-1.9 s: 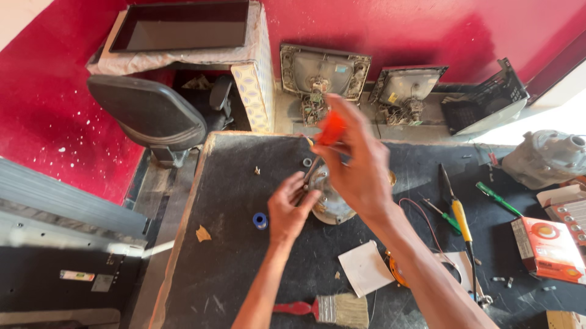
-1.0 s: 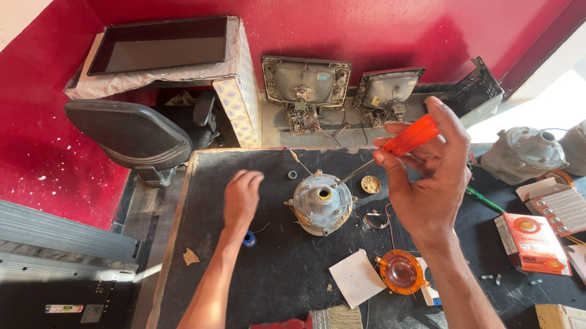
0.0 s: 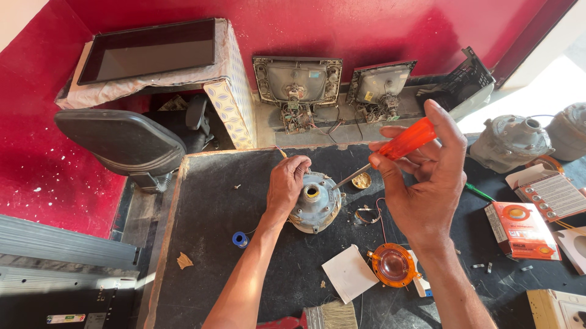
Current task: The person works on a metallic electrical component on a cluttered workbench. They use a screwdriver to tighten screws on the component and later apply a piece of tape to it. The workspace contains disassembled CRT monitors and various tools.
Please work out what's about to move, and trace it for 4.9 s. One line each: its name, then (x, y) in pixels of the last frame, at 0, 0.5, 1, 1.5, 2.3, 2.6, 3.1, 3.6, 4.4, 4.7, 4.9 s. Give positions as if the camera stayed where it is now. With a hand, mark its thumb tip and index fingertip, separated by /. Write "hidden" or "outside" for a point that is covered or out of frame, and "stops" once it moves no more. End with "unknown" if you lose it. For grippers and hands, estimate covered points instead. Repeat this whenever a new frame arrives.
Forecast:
orange-handled screwdriver: (392, 149) (394, 148) (386, 145) (362, 121) (327, 123) (316, 120) (316, 116) (311, 119) (311, 118) stops
right hand: (376, 155)/(431, 104) (378, 155)/(435, 103) (372, 149)/(424, 102) (348, 124)/(391, 72) (320, 127)/(336, 83) (302, 129)/(317, 74) (306, 121)/(316, 69) (296, 121)/(301, 70) (295, 118)/(310, 65) (302, 121)/(310, 68) (297, 124)/(312, 69)

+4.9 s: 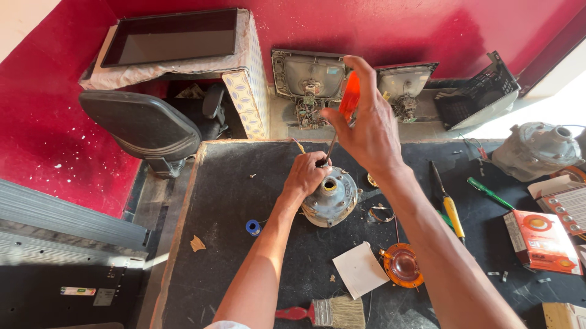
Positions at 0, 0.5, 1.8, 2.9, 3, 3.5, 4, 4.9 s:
orange-handled screwdriver: (346, 110) (346, 110) (341, 108) (343, 108) (342, 109) (339, 108) (332, 110) (380, 139)
left hand: (330, 166)/(327, 164) (330, 167)/(327, 165) (329, 167)/(326, 166) (330, 166)/(327, 165) (330, 166)/(327, 165) (331, 165)/(327, 164) (330, 165)/(327, 163) (256, 183)/(251, 167)
right hand: (326, 114)/(349, 58) (326, 112)/(348, 59) (328, 113)/(334, 64) (332, 113)/(338, 62) (325, 116)/(342, 62) (331, 112)/(337, 63) (329, 115)/(330, 70) (367, 142)/(412, 91)

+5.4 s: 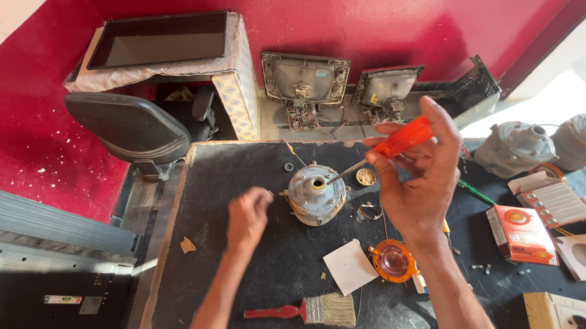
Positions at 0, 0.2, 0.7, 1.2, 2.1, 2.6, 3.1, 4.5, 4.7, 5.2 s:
orange-handled screwdriver: (386, 148) (397, 156) (400, 170) (396, 176) (368, 184) (352, 188) (346, 187) (340, 185) (338, 183) (344, 181)
left hand: (266, 197)/(269, 196) (309, 223)/(309, 219) (315, 224)/(321, 215) (324, 224)/(326, 219) (326, 223)/(323, 214) (328, 224)/(323, 214) (325, 227)/(321, 208) (327, 222)/(329, 210) stops
right hand: (373, 152)/(424, 105) (382, 159)/(440, 114) (386, 171)/(442, 126) (381, 177)/(433, 131) (356, 189)/(387, 142) (343, 197)/(361, 149) (325, 197)/(344, 142) (319, 192)/(334, 134) (318, 192)/(330, 135) (320, 186)/(339, 134)

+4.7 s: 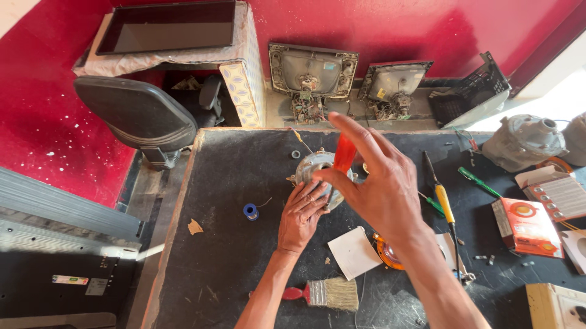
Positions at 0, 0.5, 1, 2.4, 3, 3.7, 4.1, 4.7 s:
orange-handled screwdriver: (342, 163) (348, 161) (342, 161) (343, 159) (343, 166) (353, 164) (311, 131) (303, 131)
left hand: (328, 208)/(331, 196) (327, 208)/(330, 196) (327, 208)/(331, 196) (326, 210)/(330, 196) (326, 209)/(330, 195) (317, 210)/(324, 189) (308, 181)/(291, 164) (306, 182)/(296, 170)
right hand: (322, 172)/(335, 115) (324, 167)/(344, 113) (331, 167)/(333, 111) (330, 164)/(340, 115) (341, 173)/(342, 137) (344, 170)/(356, 125) (305, 134)/(314, 88) (304, 133)/(301, 95)

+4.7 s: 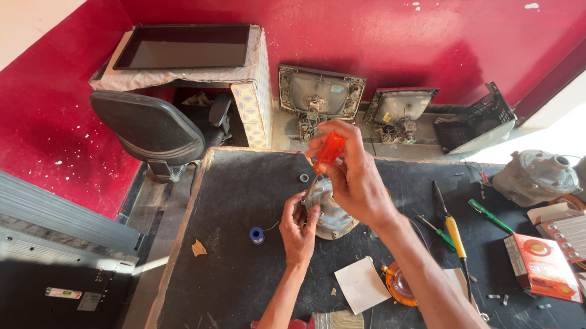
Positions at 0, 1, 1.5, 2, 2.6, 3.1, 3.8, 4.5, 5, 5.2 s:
orange-handled screwdriver: (324, 160) (318, 163) (368, 130) (363, 127) (359, 127) (355, 122) (356, 127) (418, 154) (414, 159) (413, 158)
left hand: (319, 208)/(308, 194) (333, 202)/(314, 187) (349, 226)/(329, 166) (351, 227)/(333, 163) (351, 225)/(332, 167) (354, 221)/(331, 167) (355, 225)/(332, 169) (364, 220)/(368, 192) (366, 218)/(369, 197) (368, 217)/(368, 197)
right hand: (324, 161)/(325, 125) (316, 168)/(313, 132) (362, 132)/(375, 88) (356, 129)/(364, 89) (360, 132)/(356, 95) (348, 129)/(357, 88) (349, 134)/(358, 94) (401, 161)/(435, 115) (401, 167)/(423, 125) (399, 165)/(420, 123)

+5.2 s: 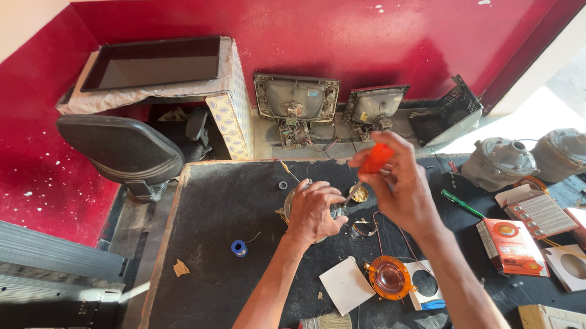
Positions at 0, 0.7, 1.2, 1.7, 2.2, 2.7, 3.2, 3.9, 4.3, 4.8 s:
orange-handled screwdriver: (370, 167) (359, 163) (352, 179) (359, 169) (388, 193) (324, 301) (290, 300) stops
small grey ring: (282, 186) (282, 186) (282, 186) (282, 186) (282, 186) (282, 186) (282, 186) (303, 196) (315, 203) (313, 206)
left hand: (345, 222)/(343, 203) (342, 211)/(341, 200) (340, 210)/(341, 201) (341, 211)/(340, 202) (345, 219)/(345, 191) (196, 275)/(181, 249) (186, 268)/(190, 254) (281, 205)/(285, 202) (275, 216)/(281, 214) (271, 220)/(278, 216)
right hand: (362, 172)/(375, 132) (359, 168)/(367, 129) (356, 182)/(354, 155) (361, 174)/(368, 143) (379, 195)/(408, 173) (324, 309)/(356, 306) (302, 327)/(301, 315) (328, 286)/(329, 275) (309, 209)/(310, 202) (320, 199)/(317, 197)

